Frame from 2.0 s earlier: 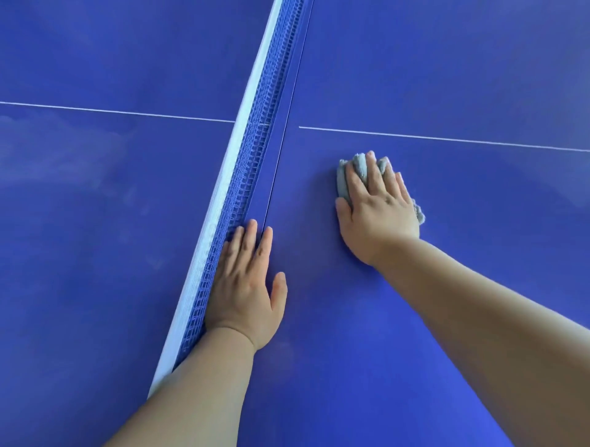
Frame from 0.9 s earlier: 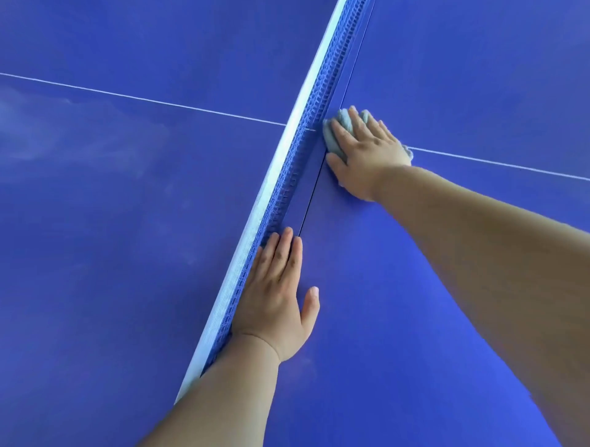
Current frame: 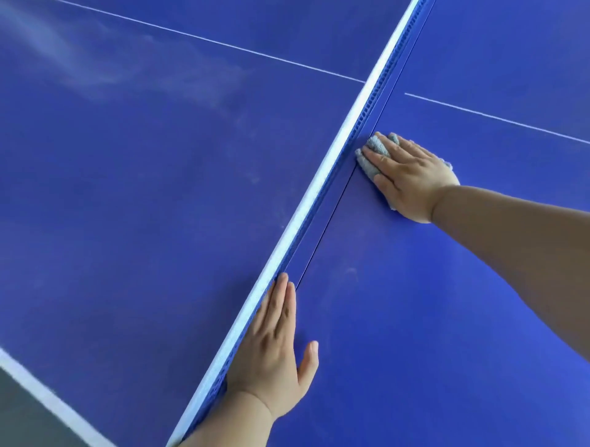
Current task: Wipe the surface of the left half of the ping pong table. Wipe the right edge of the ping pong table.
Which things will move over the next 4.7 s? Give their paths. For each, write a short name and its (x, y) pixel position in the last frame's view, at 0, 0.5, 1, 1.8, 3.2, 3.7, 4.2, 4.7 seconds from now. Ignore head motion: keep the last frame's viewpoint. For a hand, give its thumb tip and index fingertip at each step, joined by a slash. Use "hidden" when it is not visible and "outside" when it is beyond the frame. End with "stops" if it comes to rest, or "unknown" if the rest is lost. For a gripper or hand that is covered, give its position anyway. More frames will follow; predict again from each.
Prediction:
small gray-blue cleaning cloth: (391, 164) (367, 211) (333, 304) (313, 354) outside outside hidden hidden
left hand: (310, 340)/(286, 287) (310, 336)/(286, 284) (296, 349)/(272, 307) outside outside outside unknown
right hand: (377, 170)/(367, 144) (355, 227)/(343, 193) (327, 326)/(306, 288) (298, 377)/(287, 322) outside outside unknown

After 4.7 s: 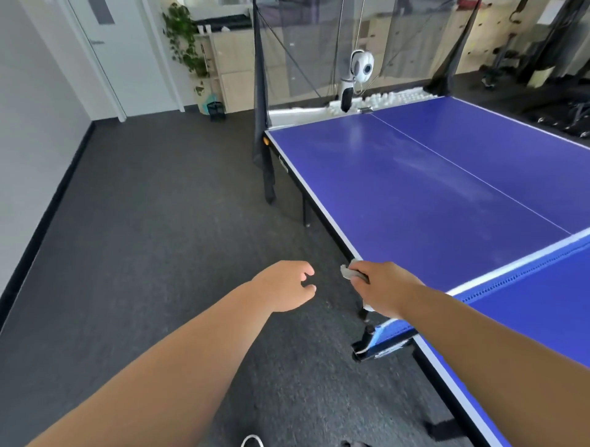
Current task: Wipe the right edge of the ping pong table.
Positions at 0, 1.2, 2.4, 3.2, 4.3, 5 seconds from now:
small gray-blue cleaning cloth: (356, 275) (420, 223) (486, 230) (550, 241) (563, 233) (529, 251)
left hand: (313, 284)/(311, 272) (371, 194)/(374, 193) (448, 190)/(453, 192) (489, 215)/(495, 207) stops
right hand: (354, 273)/(355, 282) (416, 217)/(416, 226) (482, 225)/(485, 231) (531, 234)/(556, 235) (540, 230)/(563, 229) (516, 253)/(519, 243)

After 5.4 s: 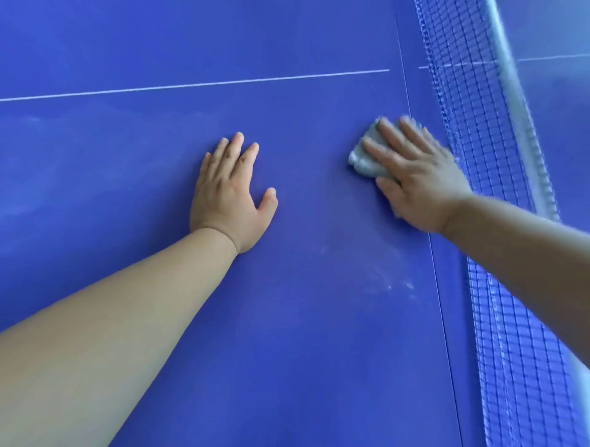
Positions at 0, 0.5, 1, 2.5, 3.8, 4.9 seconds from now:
small gray-blue cleaning cloth: (387, 156) (399, 186) (382, 145) (399, 372) (407, 306) outside
left hand: (268, 187)/(249, 145) (294, 260)/(270, 214) (295, 264)/(277, 216) (289, 331)/(276, 279) (269, 390)/(244, 338) outside/(260, 391)
right hand: (378, 178)/(366, 141) (381, 205)/(376, 163) (361, 168)/(368, 117) (383, 412)/(365, 355) (384, 329)/(385, 271) outside/(411, 426)

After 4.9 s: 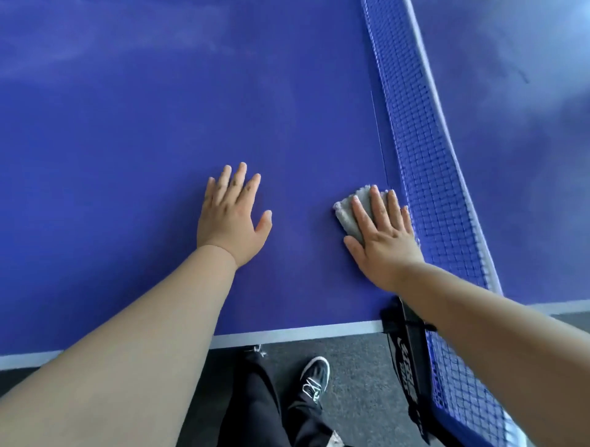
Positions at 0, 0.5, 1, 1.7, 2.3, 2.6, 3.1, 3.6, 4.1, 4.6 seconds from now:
small gray-blue cleaning cloth: (367, 216) (366, 238) (347, 211) (353, 303) (308, 327) (328, 212) (312, 272) (283, 311) (267, 336) (263, 307)
left hand: (265, 209)/(251, 177) (259, 279)/(246, 239) (260, 278)/(246, 237) (261, 279)/(247, 236) (261, 278)/(247, 236) (256, 276)/(246, 236) (248, 274)/(241, 238) (201, 265)/(172, 235) stops
right hand: (347, 239)/(356, 199) (355, 264)/(348, 226) (330, 234)/(333, 192) (322, 309)/(349, 275) (288, 357)/(283, 318) (300, 217)/(315, 188) (297, 294)/(291, 254) (274, 337)/(255, 303) (256, 366)/(231, 344) (253, 338)/(227, 311)

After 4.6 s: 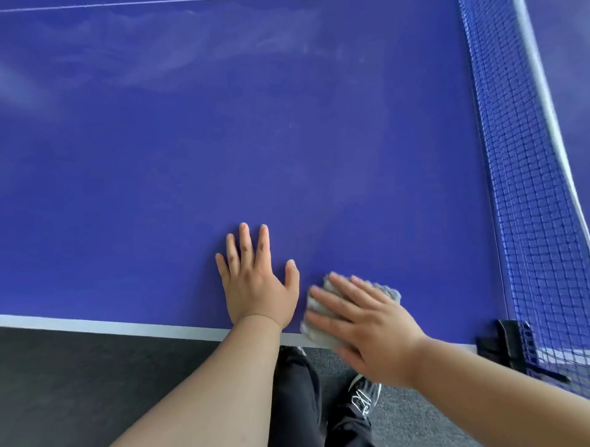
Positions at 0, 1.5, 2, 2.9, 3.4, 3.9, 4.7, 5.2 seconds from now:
small gray-blue cleaning cloth: (345, 311) (414, 128) (411, 116) (334, 145) (343, 94) (378, 39) (350, 60) (337, 41)
left hand: (286, 261)/(259, 228) (290, 180)/(278, 149) (285, 138)/(273, 111) (289, 123)/(281, 98) (287, 122)/(281, 99) (293, 66)/(275, 43) stops
right hand: (333, 340)/(309, 310) (390, 128)/(412, 106) (391, 123)/(409, 97) (323, 162)/(311, 142) (332, 106)/(330, 84) (359, 51)/(365, 30) (341, 73)/(335, 53) (328, 51)/(320, 39)

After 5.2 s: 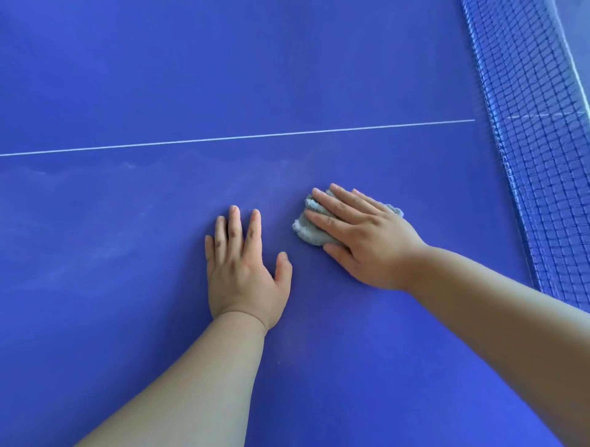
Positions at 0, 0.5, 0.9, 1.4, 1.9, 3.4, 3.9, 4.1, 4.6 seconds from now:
small gray-blue cleaning cloth: (337, 219) (300, 226) (301, 196) (288, 195) (319, 181) (278, 437) outside outside outside
left hand: (279, 253)/(252, 213) (282, 256)/(239, 211) (278, 258)/(238, 212) (232, 313)/(199, 273) (231, 313)/(198, 273) (206, 420)/(176, 373) (205, 424)/(174, 374) (207, 421)/(174, 373) (208, 423)/(180, 373)
right hand: (326, 241)/(312, 209) (291, 253)/(270, 226) (285, 212)/(273, 189) (266, 218)/(259, 183) (298, 197)/(290, 164) outside/(242, 436) outside outside/(266, 433) outside

